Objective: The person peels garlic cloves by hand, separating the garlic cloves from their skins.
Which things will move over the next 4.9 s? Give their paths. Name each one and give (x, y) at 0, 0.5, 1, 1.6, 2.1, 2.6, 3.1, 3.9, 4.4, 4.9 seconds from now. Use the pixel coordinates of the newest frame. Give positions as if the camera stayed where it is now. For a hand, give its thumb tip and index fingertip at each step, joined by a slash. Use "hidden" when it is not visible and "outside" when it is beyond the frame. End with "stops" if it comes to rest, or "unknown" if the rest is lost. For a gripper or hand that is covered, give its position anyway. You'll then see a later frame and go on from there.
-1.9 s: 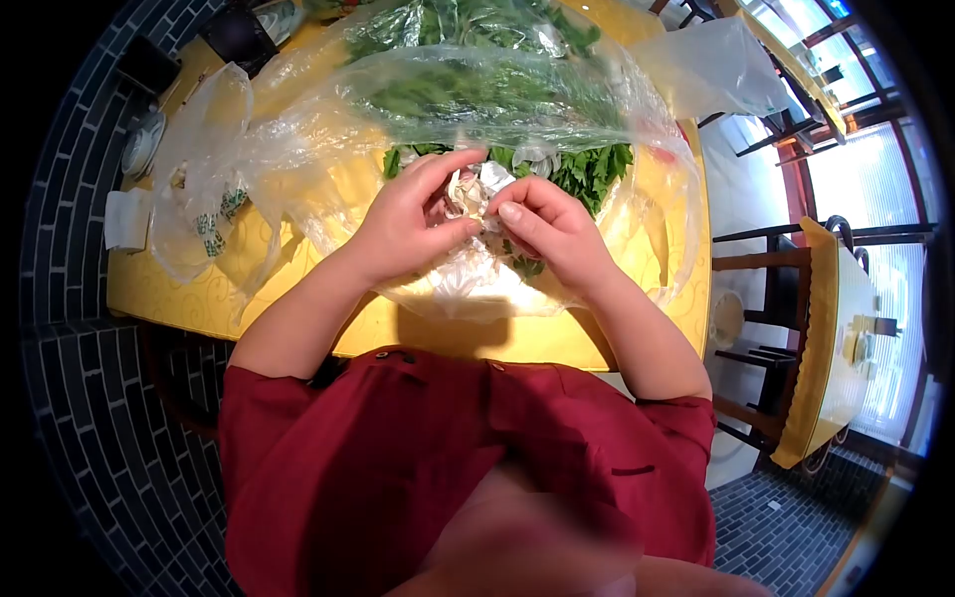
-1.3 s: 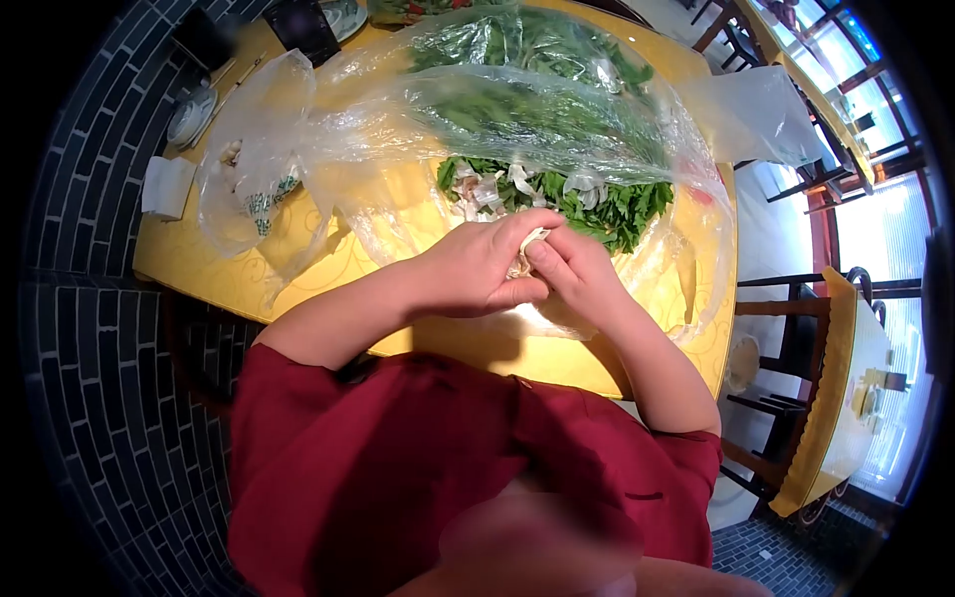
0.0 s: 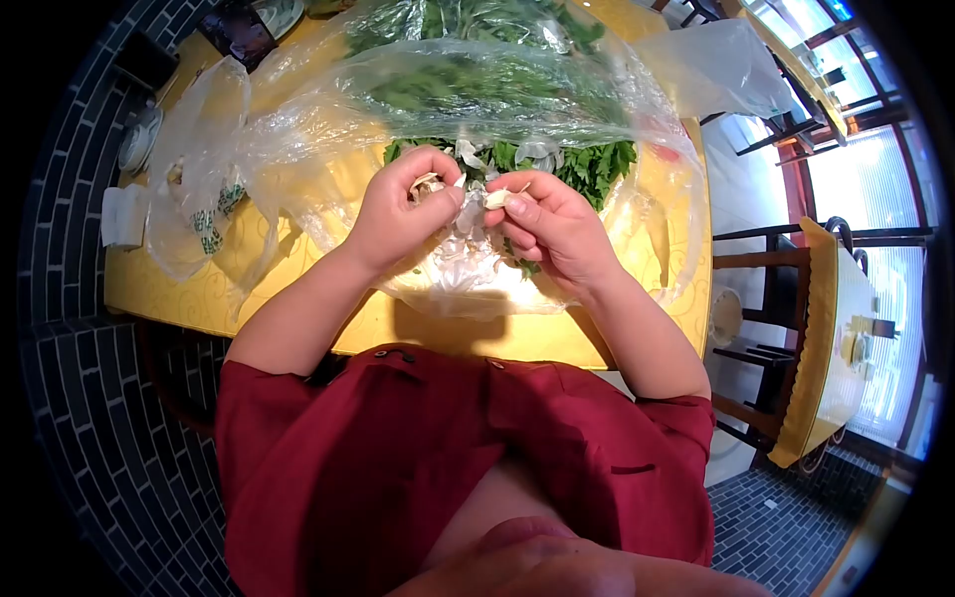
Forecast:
partial garlic bulb: (425, 188) (431, 200) (435, 215) (433, 214) (436, 214) (442, 214) (438, 208) (431, 208) stops
single garlic clove: (497, 199) (485, 196) (487, 215) (485, 217) (486, 214) (486, 214) (495, 206) (492, 204) stops
left hand: (461, 195)/(457, 187) (471, 206)/(469, 193) (470, 216)/(476, 202) (468, 214)/(475, 205) (473, 213)/(476, 201) (467, 211)/(467, 204) (462, 203)/(463, 193) (472, 210)/(472, 198) stops
right hand: (514, 195)/(495, 188) (499, 207)/(502, 191) (492, 228)/(497, 211) (486, 233)/(494, 214) (485, 232)/(500, 214) (485, 233)/(500, 214) (494, 215)/(501, 205) (493, 216)/(493, 193) (494, 219)/(488, 201) (493, 219)/(487, 201)

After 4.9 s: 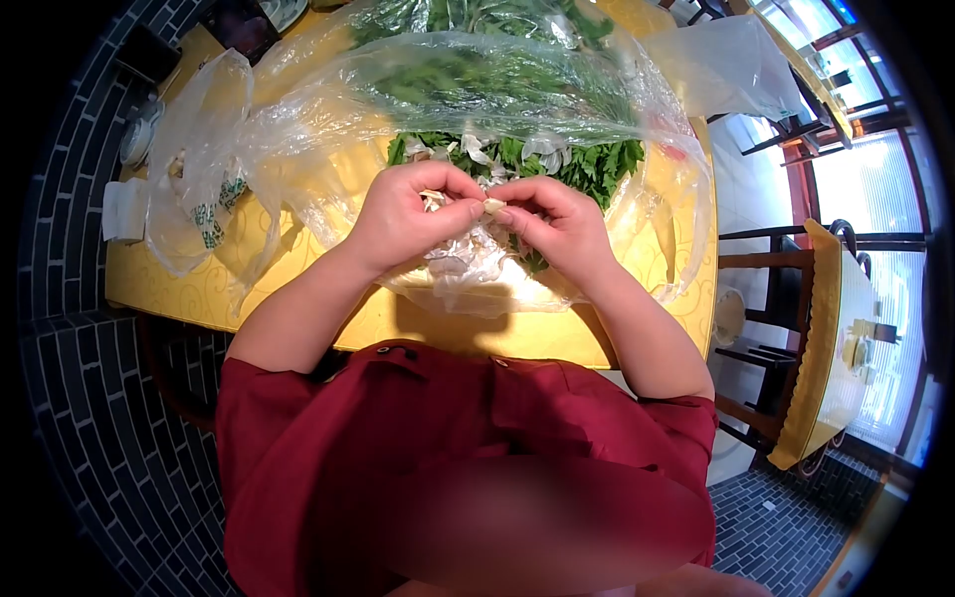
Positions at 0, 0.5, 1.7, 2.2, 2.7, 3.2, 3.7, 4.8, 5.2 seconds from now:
left hand: (475, 209)/(476, 200) (473, 207)/(475, 201) (463, 202)/(469, 189) (482, 214)/(479, 199) (476, 209)/(473, 201) (465, 188)/(462, 180) (482, 208)/(482, 206) (470, 196)/(470, 191) (484, 211)/(481, 201)

